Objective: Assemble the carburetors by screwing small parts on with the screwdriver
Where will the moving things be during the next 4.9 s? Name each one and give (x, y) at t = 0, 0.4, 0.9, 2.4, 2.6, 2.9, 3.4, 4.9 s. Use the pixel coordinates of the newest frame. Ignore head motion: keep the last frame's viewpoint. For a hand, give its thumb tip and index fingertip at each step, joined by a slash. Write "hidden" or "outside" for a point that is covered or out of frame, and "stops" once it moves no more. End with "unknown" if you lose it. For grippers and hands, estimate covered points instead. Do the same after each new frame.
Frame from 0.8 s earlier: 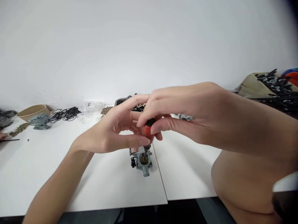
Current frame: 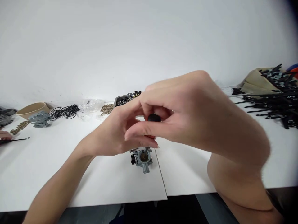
red-handled screwdriver: (152, 129) (146, 134) (148, 136) (149, 128) (149, 128) (147, 126) (147, 124) (137, 125)
grey metal carburetor: (142, 158) (142, 158) (142, 158) (142, 158) (142, 158) (142, 158) (142, 158) (138, 150)
left hand: (154, 146)/(160, 123) (159, 155)/(162, 128) (164, 160)/(159, 135) (157, 136)/(162, 122) (158, 135)/(161, 122) (154, 131)/(158, 118) (157, 136)/(161, 113) (147, 123)/(150, 113)
right hand: (135, 125)/(147, 130) (140, 132)/(154, 135) (160, 123)/(143, 133) unknown

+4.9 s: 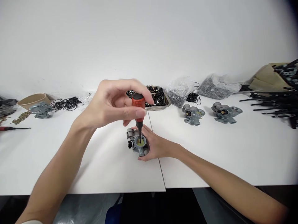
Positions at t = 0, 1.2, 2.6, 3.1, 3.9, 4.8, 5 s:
left hand: (150, 113)/(153, 102) (145, 106)/(152, 98) (144, 109)/(149, 99) (146, 115)/(150, 107) (147, 116)/(155, 101) (145, 106)/(153, 100) (147, 101)/(145, 96)

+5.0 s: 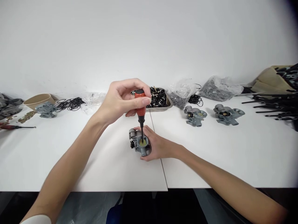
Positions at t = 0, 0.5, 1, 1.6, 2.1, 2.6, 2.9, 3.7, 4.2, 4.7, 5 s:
red-handled screwdriver: (141, 110) (139, 109) (145, 111) (142, 112) (141, 112) (142, 113) (144, 115) (141, 115) (142, 115) (141, 114) (145, 116)
left hand: (152, 102)/(150, 98) (156, 102)/(136, 98) (154, 106)/(160, 100) (146, 107)/(157, 102) (147, 107)/(155, 94) (150, 107)/(156, 97) (148, 108)/(158, 103) (150, 115)/(152, 107) (147, 110)/(154, 107) (148, 107)/(147, 101) (156, 116)/(152, 107)

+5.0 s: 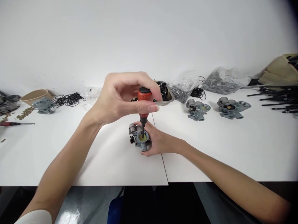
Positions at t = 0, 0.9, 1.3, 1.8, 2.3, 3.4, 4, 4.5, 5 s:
red-handled screwdriver: (144, 109) (148, 108) (144, 107) (140, 108) (111, 90) (150, 141) stops
grey metal carburetor: (141, 138) (141, 137) (141, 138) (141, 138) (139, 138) (240, 140) (269, 119) (262, 108) (254, 96)
left hand: (156, 108)/(152, 98) (156, 101)/(166, 94) (158, 102)/(154, 95) (169, 82)/(138, 97) (109, 58)/(101, 82) (128, 113)/(128, 114) stops
right hand: (144, 153)/(134, 123) (143, 153)/(133, 123) (143, 153)/(133, 124) (143, 153)/(133, 125) (143, 155)/(133, 125) (247, 143)/(237, 135) (272, 121)/(269, 114) unknown

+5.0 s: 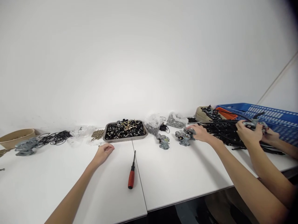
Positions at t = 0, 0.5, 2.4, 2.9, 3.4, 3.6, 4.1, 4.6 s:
grey metal carburetor: (183, 139) (192, 141) (203, 143) stops
grey metal carburetor: (163, 141) (163, 141) (226, 161) (218, 156) stops
grey metal carburetor: (27, 147) (27, 147) (27, 147) (27, 147) (27, 147) (27, 147) (29, 143) (64, 150)
left hand: (114, 147)/(114, 149) (115, 147)/(114, 149) (114, 148)/(114, 149) (114, 148)/(114, 149) (112, 147)/(112, 147) (85, 133)/(84, 131) (41, 144)/(31, 139) (68, 144)/(64, 143)
right hand: (191, 130)/(189, 129) (194, 142)/(190, 140) (232, 162)/(226, 159) (222, 153)/(214, 148) (147, 140)/(143, 139) (146, 143)/(141, 142) (146, 142)/(141, 141) (145, 138)/(142, 140)

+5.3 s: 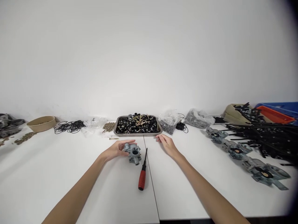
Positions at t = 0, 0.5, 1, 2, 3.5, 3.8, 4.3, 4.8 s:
grey metal carburetor: (132, 152) (137, 157) stops
thin brass shaft: (114, 139) (114, 139) (113, 139) (114, 139) (115, 136) (114, 134) (116, 134) (123, 138)
small black spring: hidden hidden hidden hidden (127, 126) (120, 136) (121, 135) (121, 132)
left hand: (130, 155)/(135, 142) (128, 156)/(136, 146) (110, 139)/(111, 137) (114, 136)/(111, 136) (115, 139)/(116, 137) (114, 131)/(112, 130) (117, 131)/(114, 130) (121, 134)/(120, 133)
right hand: (159, 135)/(156, 138) (157, 134)/(154, 133) (142, 121)/(139, 122) (142, 130)/(142, 130) (129, 133)/(126, 127) (120, 139)/(118, 135) (120, 139)/(119, 134) (120, 136)/(120, 132)

